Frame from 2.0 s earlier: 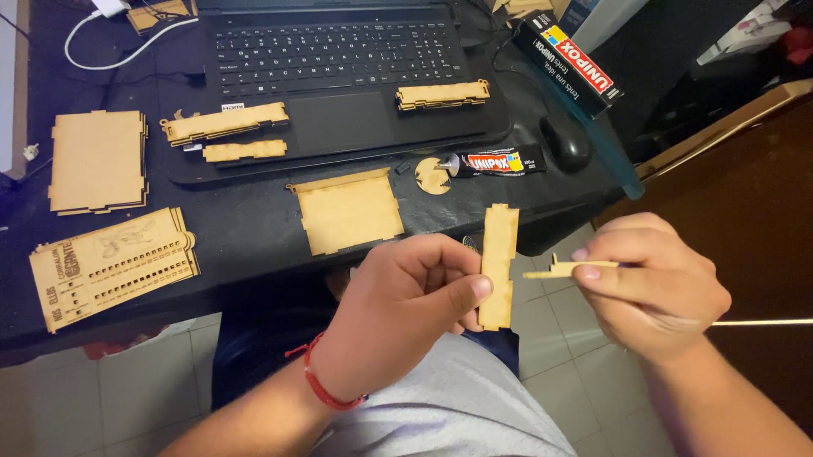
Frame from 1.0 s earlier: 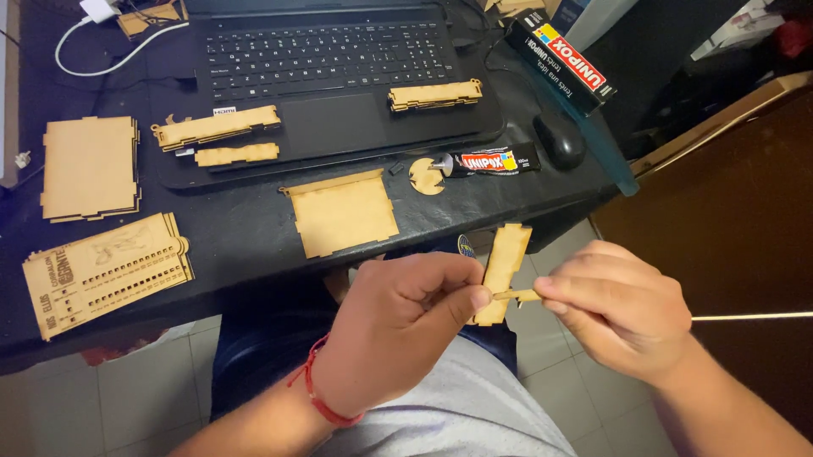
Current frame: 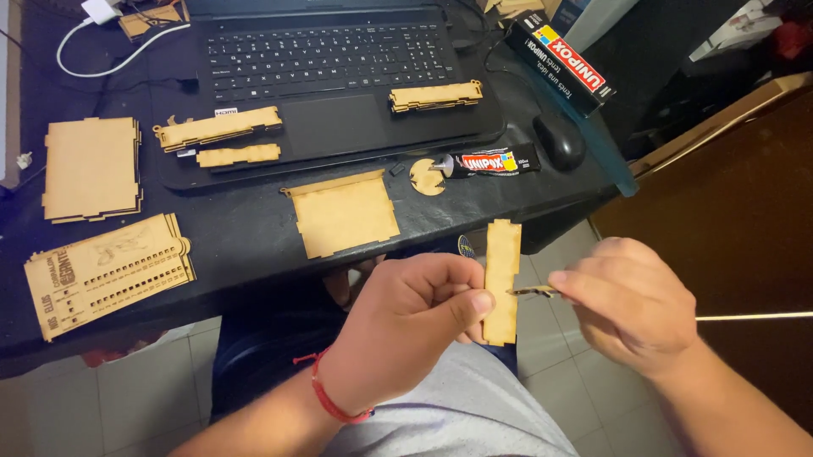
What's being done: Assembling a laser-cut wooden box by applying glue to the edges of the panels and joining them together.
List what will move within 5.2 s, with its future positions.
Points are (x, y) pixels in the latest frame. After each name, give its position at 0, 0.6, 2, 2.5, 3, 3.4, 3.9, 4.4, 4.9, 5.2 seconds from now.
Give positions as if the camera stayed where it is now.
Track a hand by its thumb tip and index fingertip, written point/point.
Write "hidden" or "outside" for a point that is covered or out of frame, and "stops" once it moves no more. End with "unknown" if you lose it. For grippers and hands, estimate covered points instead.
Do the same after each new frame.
short notched wooden side panel: (502, 282) (504, 278) (494, 275) (488, 264) (487, 262) (494, 268) (495, 274) (493, 280) (471, 260) (469, 258)
thin wooden glue applicator stick: (541, 292) (535, 301) (545, 303) (532, 316) (525, 313) (520, 321) (532, 319) (518, 318) (520, 320) (511, 317)
left hand: (484, 298)/(483, 317) (487, 296)/(481, 319) (482, 293)/(480, 309) (480, 280)/(480, 292) (479, 279)/(479, 290) (485, 284)/(483, 294) (482, 290)/(485, 299) (480, 298)/(479, 312) (470, 280)/(464, 287) (466, 277)/(459, 285)
right hand: (571, 289)/(558, 279) (564, 301)/(551, 287) (571, 298)/(570, 299) (557, 322)/(547, 311) (548, 314)/(541, 302) (547, 319)/(541, 313) (556, 314)/(551, 313) (549, 319)/(530, 310) (543, 335)/(538, 317) (532, 321)/(527, 316)

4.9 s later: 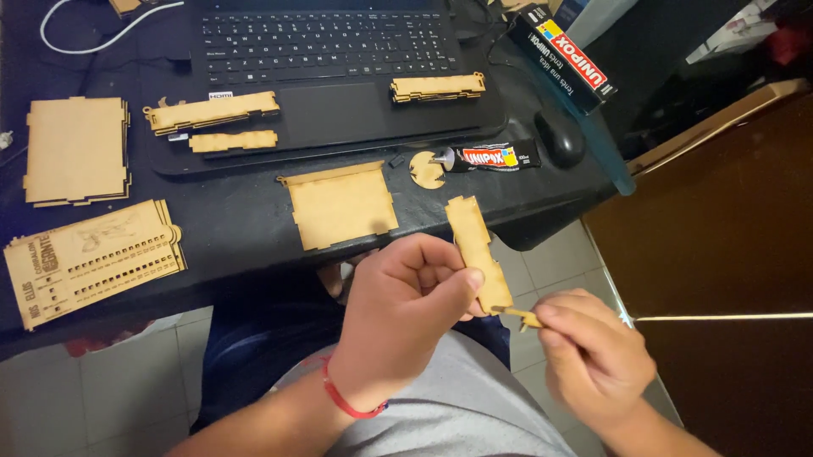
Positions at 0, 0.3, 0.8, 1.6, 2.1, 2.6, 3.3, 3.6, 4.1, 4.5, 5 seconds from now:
short notched wooden side panel: (478, 255) (476, 253) (475, 255) (469, 247) (470, 246) (468, 246) (473, 247) (467, 247) (465, 246) (462, 244) (458, 241)
thin wooden glue applicator stick: (523, 316) (514, 313) (517, 313) (511, 301) (516, 295) (519, 296) (508, 302) (509, 303) (524, 315) (513, 305) (514, 291)
left hand: (476, 276)/(470, 282) (473, 272)/(465, 280) (474, 278)/(467, 280) (469, 267)/(464, 276) (471, 265)/(468, 275) (468, 265)/(462, 275) (473, 266)/(466, 276) (468, 264)/(464, 276) (464, 265)/(462, 272) (461, 262)/(460, 270) (459, 260)/(456, 270)
right hand: (546, 331)/(542, 314) (535, 318)/(531, 313) (542, 317)/(532, 303) (528, 316)/(527, 306) (535, 308)/(532, 302) (536, 308)/(535, 303) (528, 315)/(524, 307) (530, 314)/(526, 307) (548, 329)/(540, 310) (535, 316)/(529, 302) (543, 300)/(531, 292)

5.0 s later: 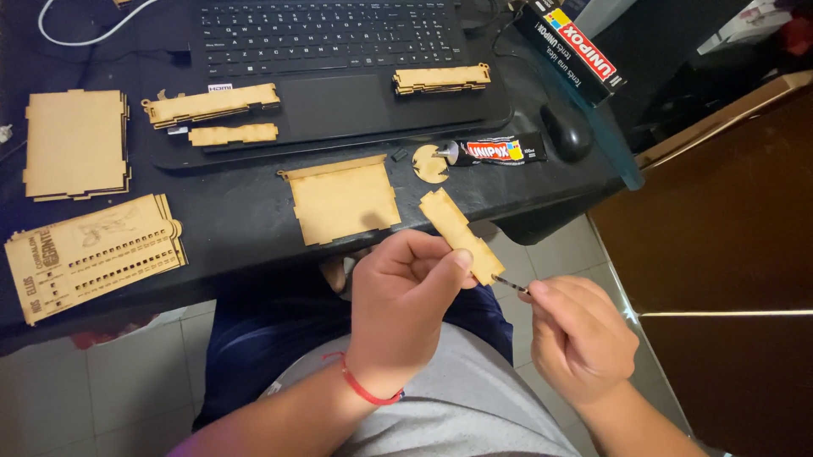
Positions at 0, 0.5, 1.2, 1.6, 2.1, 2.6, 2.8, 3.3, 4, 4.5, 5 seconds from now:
short notched wooden side panel: (461, 237) (459, 235) (463, 240) (470, 245) (454, 240) (441, 236) (436, 235) (277, 214) (291, 204) stops
thin wooden glue applicator stick: (518, 288) (513, 280) (505, 301) (501, 302) (539, 270) (520, 243) (509, 218) (451, 177) stops
left hand: (462, 257)/(459, 267) (459, 250)/(456, 263) (461, 257)/(457, 268) (466, 262)/(453, 282) (452, 262)/(442, 281) (434, 252)/(437, 258) (428, 250)/(432, 257) (279, 225)/(274, 234) (286, 209)/(280, 239) (287, 218)/(281, 238) (289, 223)/(288, 237)
right hand: (548, 298)/(535, 290) (535, 292)/(527, 284) (527, 313)/(519, 303) (524, 313)/(515, 305) (557, 281)/(551, 276) (534, 250)/(536, 243) (526, 225)/(526, 217) (452, 180)/(450, 173) (330, 251)/(322, 211) (323, 255)/(320, 210) (324, 253)/(324, 214)

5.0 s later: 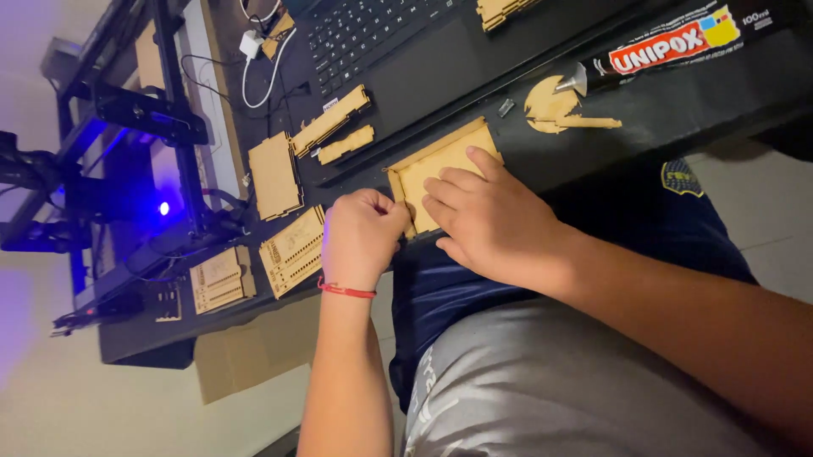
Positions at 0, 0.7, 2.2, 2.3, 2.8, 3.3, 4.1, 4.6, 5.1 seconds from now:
wooden box base with attached wall: (447, 176) (445, 175) (446, 172) (445, 171) (449, 171) (443, 168) (443, 199) (440, 207) (447, 210)
left hand: (396, 216)/(400, 227) (403, 213)/(400, 228) (391, 203)/(396, 215) (389, 201)/(396, 212) (397, 205)/(403, 221) (392, 205)/(398, 214) (396, 213)/(404, 222) (429, 245)/(392, 208) (433, 246)/(399, 206)
right hand: (430, 240)/(426, 201) (439, 242)/(427, 201) (434, 231)/(430, 209) (436, 228)/(432, 209) (436, 224)/(434, 207) (424, 209)/(435, 204) (407, 163)/(426, 174) (428, 182)/(416, 179) (433, 183)/(422, 179)

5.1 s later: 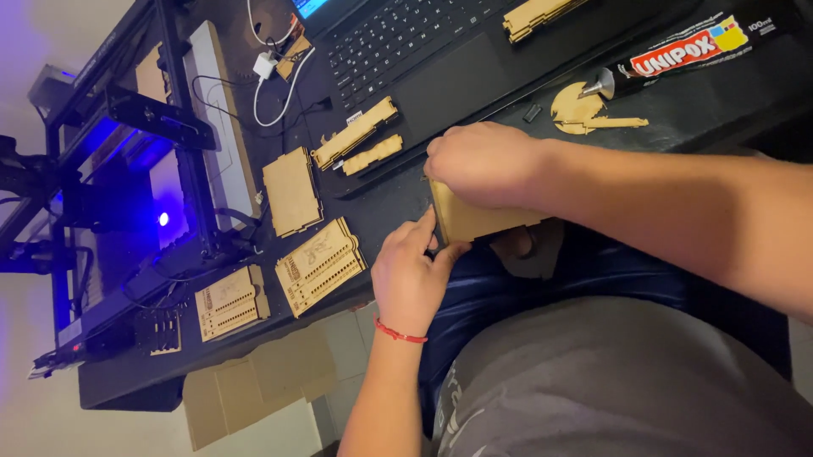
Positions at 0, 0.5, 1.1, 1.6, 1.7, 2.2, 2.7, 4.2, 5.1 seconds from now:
short notched wooden side panel: (438, 212) (428, 207) hidden hidden hidden (398, 231) (426, 219) (426, 208) (426, 208)
wooden box base with attached wall: (483, 209) (486, 207) (493, 241) (484, 279) (482, 278) (445, 247) (456, 205) (462, 190) (462, 190)
long wooden side panel with loop: (544, 9) (544, 9) (544, 9) (544, 9) (544, 9) (544, 9) (544, 9) outside (522, 224)
left hand: (471, 246)/(431, 209) (457, 243)/(424, 207) (488, 267)/(409, 181) (390, 261)/(412, 250) (418, 270)/(407, 237) (415, 282)/(401, 248) (419, 278)/(422, 291) (444, 247)/(440, 241) (526, 259)/(498, 300)
right hand: (466, 185)/(455, 181) (459, 165)/(460, 186) (442, 120)/(441, 134) (471, 165)/(462, 170) (469, 175)/(457, 178) (445, 175)/(432, 172) (454, 174)/(443, 175) outside (650, 188)/(632, 143)

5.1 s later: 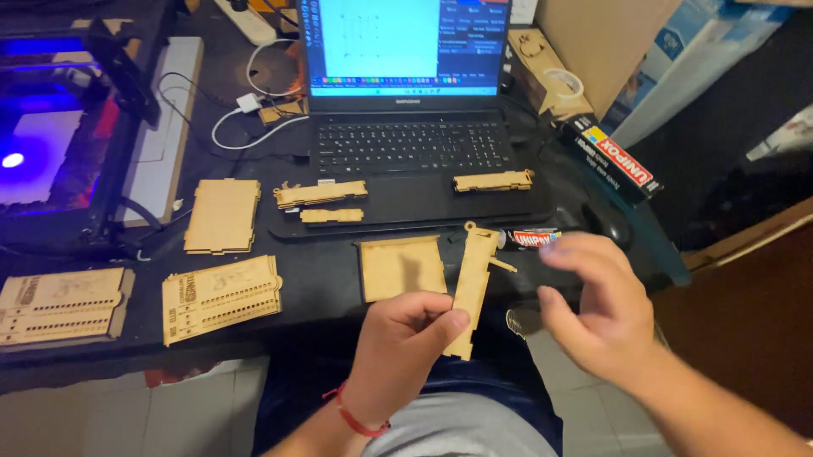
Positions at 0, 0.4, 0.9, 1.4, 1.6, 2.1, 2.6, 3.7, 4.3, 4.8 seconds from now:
thin wooden glue applicator stick: (502, 264) (502, 264) (502, 264) (502, 264) (502, 264) (502, 264) (488, 254) (496, 258) stops
long wooden side panel with loop: (470, 291) (485, 297) (477, 301) (498, 354) (500, 348) (431, 336) (443, 287) (464, 264) stops
left hand: (462, 317)/(437, 343) (487, 329)/(461, 351) (464, 304)/(468, 303) (464, 361)/(469, 343) (478, 358)/(476, 337) (429, 346)/(444, 361) (437, 295)/(452, 287) (458, 263)/(469, 258) stops
right hand: (547, 286)/(547, 258) (493, 306)/(490, 291) (509, 323)/(510, 273) (578, 316)/(585, 317) (582, 340)/(580, 327) (495, 324)/(488, 319) (507, 265)/(503, 259) (514, 265)/(514, 249) (534, 267)/(533, 238) (534, 266)/(540, 229)

